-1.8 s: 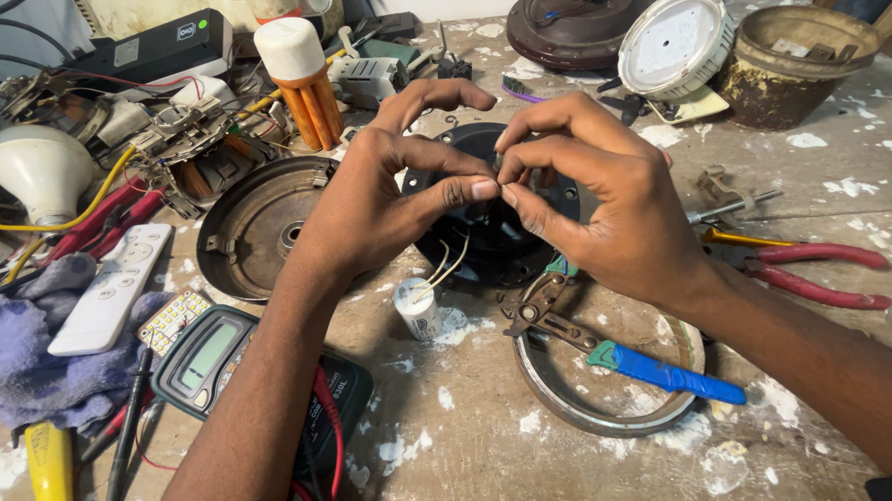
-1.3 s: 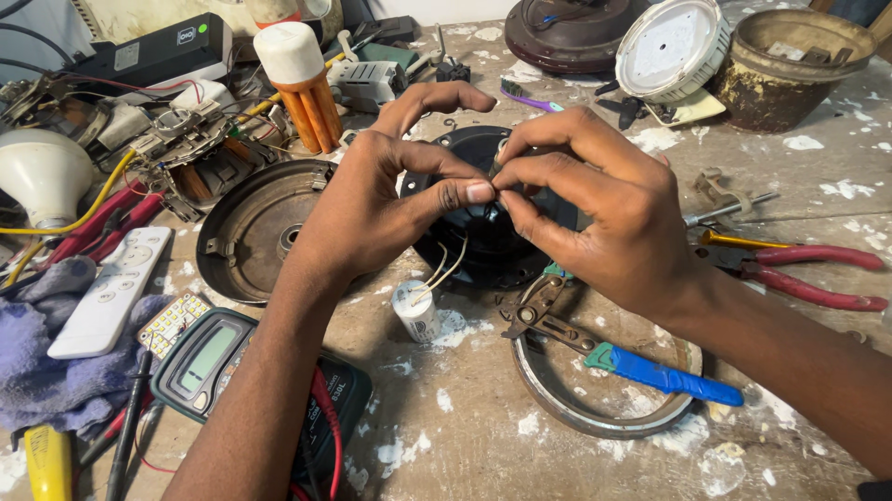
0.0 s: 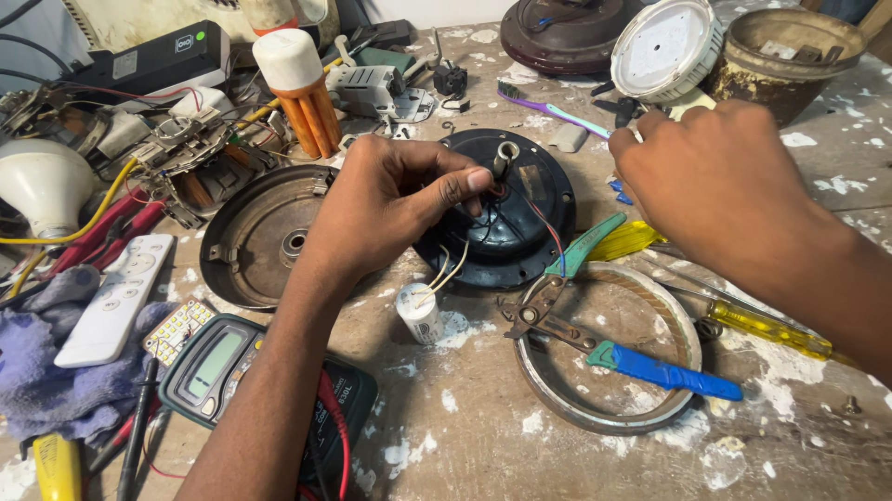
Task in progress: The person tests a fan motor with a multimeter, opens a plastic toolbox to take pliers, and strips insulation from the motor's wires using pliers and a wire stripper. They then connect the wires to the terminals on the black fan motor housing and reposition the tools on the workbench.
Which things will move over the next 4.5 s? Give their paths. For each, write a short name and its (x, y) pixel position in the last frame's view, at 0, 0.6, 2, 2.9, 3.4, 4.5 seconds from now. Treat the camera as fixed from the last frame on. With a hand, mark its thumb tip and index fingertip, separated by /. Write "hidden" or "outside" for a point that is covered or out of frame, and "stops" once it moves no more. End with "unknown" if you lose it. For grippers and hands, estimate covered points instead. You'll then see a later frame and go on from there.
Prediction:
thin red and black motor wires: (502, 192) (504, 194) (498, 195) (488, 184) stops
left hand: (481, 181)/(483, 184) (482, 179)/(495, 174) (475, 216)/(470, 205) (469, 184)/(473, 152) (475, 193)/(478, 171) (472, 187)/(476, 174)
right hand: (647, 171)/(650, 152) (568, 246)/(546, 207) (575, 213)/(574, 191) (508, 191)/(508, 173) (505, 195)/(508, 176) (499, 201)/(507, 181)

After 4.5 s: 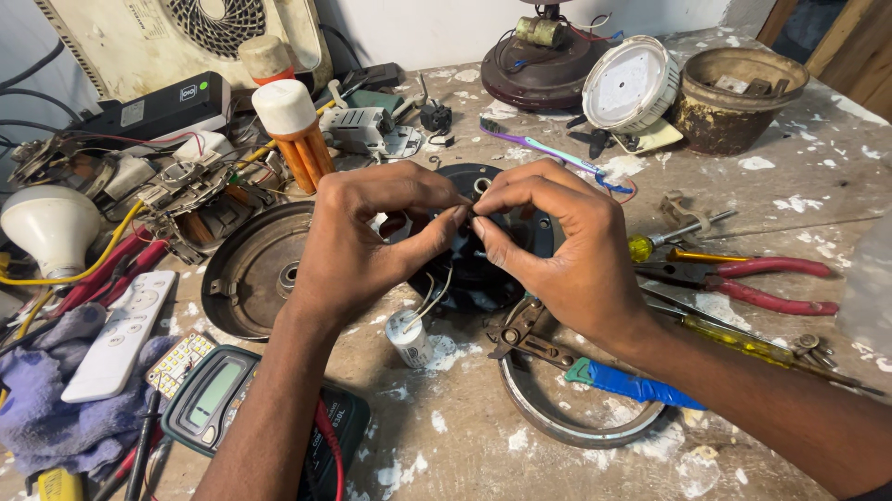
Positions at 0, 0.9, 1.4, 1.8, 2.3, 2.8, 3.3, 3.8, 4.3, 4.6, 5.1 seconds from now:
thin red and black motor wires: (471, 210) (473, 218) (475, 219) (472, 219) (471, 221) (481, 225) (477, 229) stops
left hand: (455, 219)/(458, 207) (459, 220)/(473, 207) (467, 227)/(472, 209) (463, 223)/(469, 209) (459, 226)/(464, 216) (464, 247)/(461, 208) (461, 219)/(468, 214) (451, 207)/(466, 218) (457, 207)/(474, 215) (458, 218)/(474, 220) (460, 224)/(472, 217)
right hand: (480, 230)/(486, 213) (492, 219)/(487, 211) (490, 219)/(487, 212) (488, 221)/(485, 214) (485, 225)/(482, 216) (498, 213)/(490, 204) (488, 232)/(483, 221) stops

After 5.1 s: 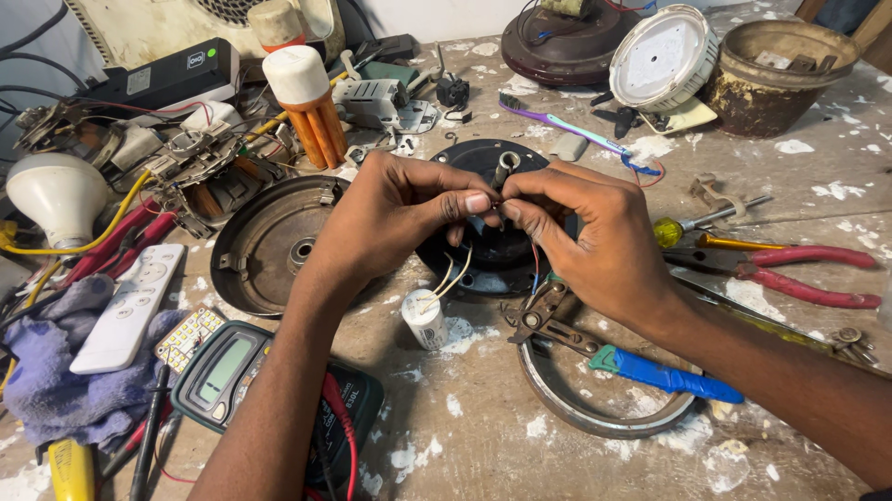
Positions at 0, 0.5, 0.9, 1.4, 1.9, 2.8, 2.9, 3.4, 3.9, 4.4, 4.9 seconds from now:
white cylindrical capacitor with two leads: (425, 319) (425, 319) (425, 319) (425, 319) (425, 315) (473, 341) (459, 361) (440, 374) (457, 337) hidden hidden
left hand: (485, 201)/(496, 195) (489, 196)/(500, 204) (488, 200)/(497, 203) (465, 195)/(444, 226) (451, 266)/(425, 257) (447, 324)/(438, 318) (445, 337)/(436, 330) (462, 321)/(468, 307) (471, 300)/(464, 288) (512, 320)/(510, 309) (509, 316)/(506, 299)
right hand: (512, 213)/(509, 195) (511, 216)/(507, 192) (510, 216)/(507, 192) (499, 269)/(517, 272) (476, 291)/(460, 247) (484, 282)/(472, 244) (489, 287)/(471, 262) (552, 321)/(549, 297) (642, 403)/(634, 331) (736, 259)/(723, 221) (782, 300)/(763, 251)

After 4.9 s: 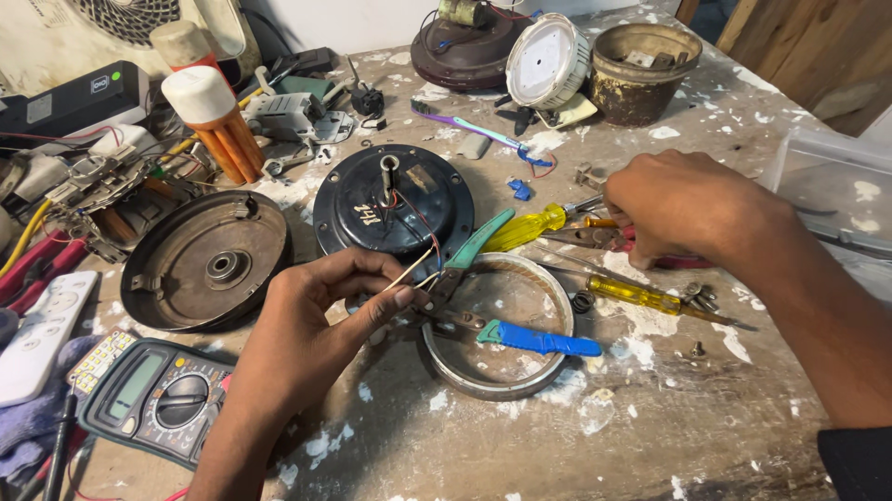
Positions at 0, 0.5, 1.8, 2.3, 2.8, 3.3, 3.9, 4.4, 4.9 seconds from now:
white cylindrical capacitor with two leads: hidden hidden (335, 306) (342, 298) (332, 301) (332, 307) (331, 332) (365, 308) (408, 282)
red-handled long-nose pliers: (624, 241) (623, 240) (446, 277) (459, 266) (455, 263) (449, 282) (481, 217) (499, 190) (483, 209)
left hand: (402, 298)/(403, 284) (395, 301)/(397, 284) (329, 228)/(348, 241) (325, 231)/(349, 244) (316, 230)/(338, 237) (318, 231)/(343, 246) (308, 224)/(330, 246) (394, 290)/(361, 199) (448, 313)/(441, 268)
right hand: (649, 261)/(633, 221) (637, 272)/(627, 225) (477, 320)/(470, 277) (474, 281)/(458, 273) (482, 299)/(477, 273) (471, 316)/(453, 291) (471, 264)/(475, 284) (480, 254)/(479, 264) (471, 263)/(475, 269)

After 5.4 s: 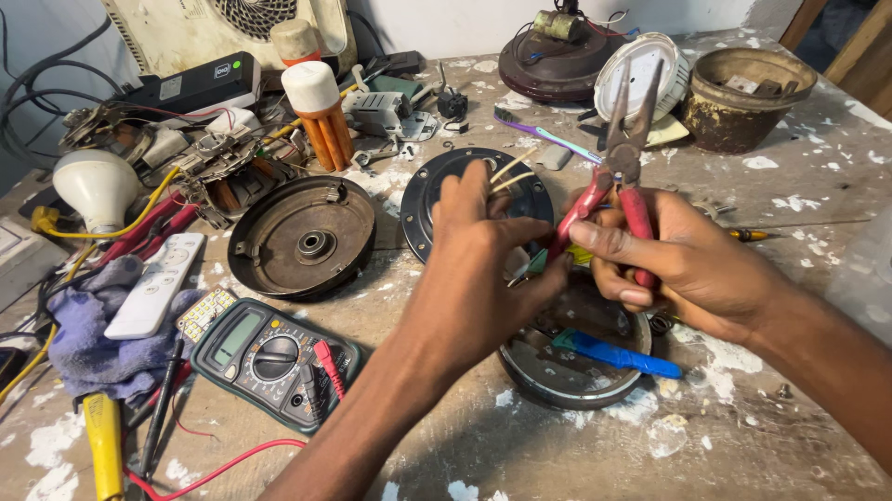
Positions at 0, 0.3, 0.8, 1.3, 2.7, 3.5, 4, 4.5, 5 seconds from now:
white cylindrical capacitor with two leads: (513, 264) (508, 267) (486, 275) (473, 281) (438, 278) (440, 294) stops
red-handled long-nose pliers: (616, 178) (627, 188) (571, 272) (582, 267) (605, 217) (600, 236) stops
left hand: (556, 277)/(556, 227) (545, 271)/(547, 229) (542, 305)/(543, 234) (541, 369)/(529, 245) (445, 217)/(449, 217) (461, 238)/(463, 232) stops
right hand: (581, 225)/(579, 243) (581, 236)/(536, 214) (605, 240)/(569, 192) (615, 209)/(613, 189) (624, 239)/(626, 176) (605, 264)/(620, 210) (605, 263)/(627, 198) (608, 262)/(625, 201) (611, 265)/(623, 209)

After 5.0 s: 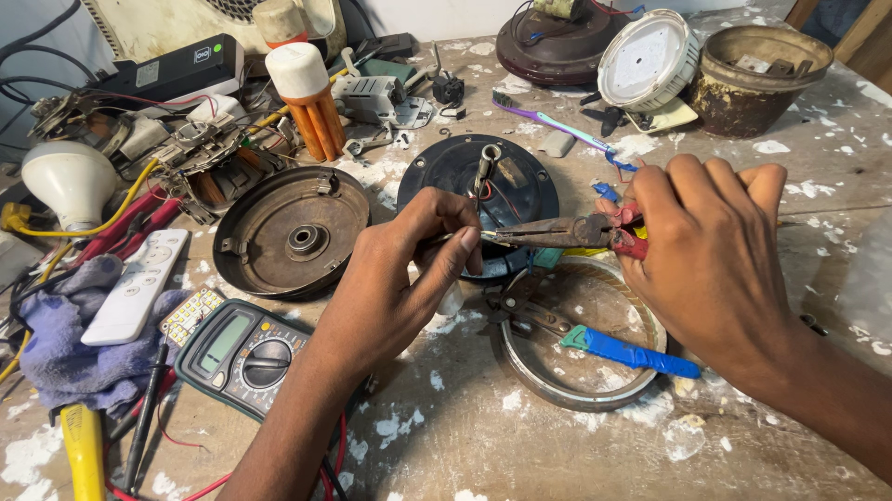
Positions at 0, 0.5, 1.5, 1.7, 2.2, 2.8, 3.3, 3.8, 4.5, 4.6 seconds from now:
red-handled long-nose pliers: (610, 231) (608, 231) (610, 241) (610, 235) (605, 233) (602, 234) (601, 233) (603, 248) (596, 247) (595, 239)
left hand: (470, 238)/(468, 232) (473, 240)/(471, 231) (469, 250)/(464, 235) (467, 243)/(462, 233) (465, 244)/(460, 232) (460, 243)/(455, 233) (460, 244)/(456, 236) (465, 246)/(461, 237) (463, 261)/(451, 253) (456, 272)/(448, 263)
right hand: (624, 258)/(639, 199) (624, 255)/(633, 198) (620, 268)/(632, 219) (613, 268)/(631, 200) (609, 269)/(638, 204) (603, 272)/(638, 210) (604, 268)/(635, 206) (606, 269)/(621, 232) (587, 263)/(603, 240) (616, 255)/(627, 260)

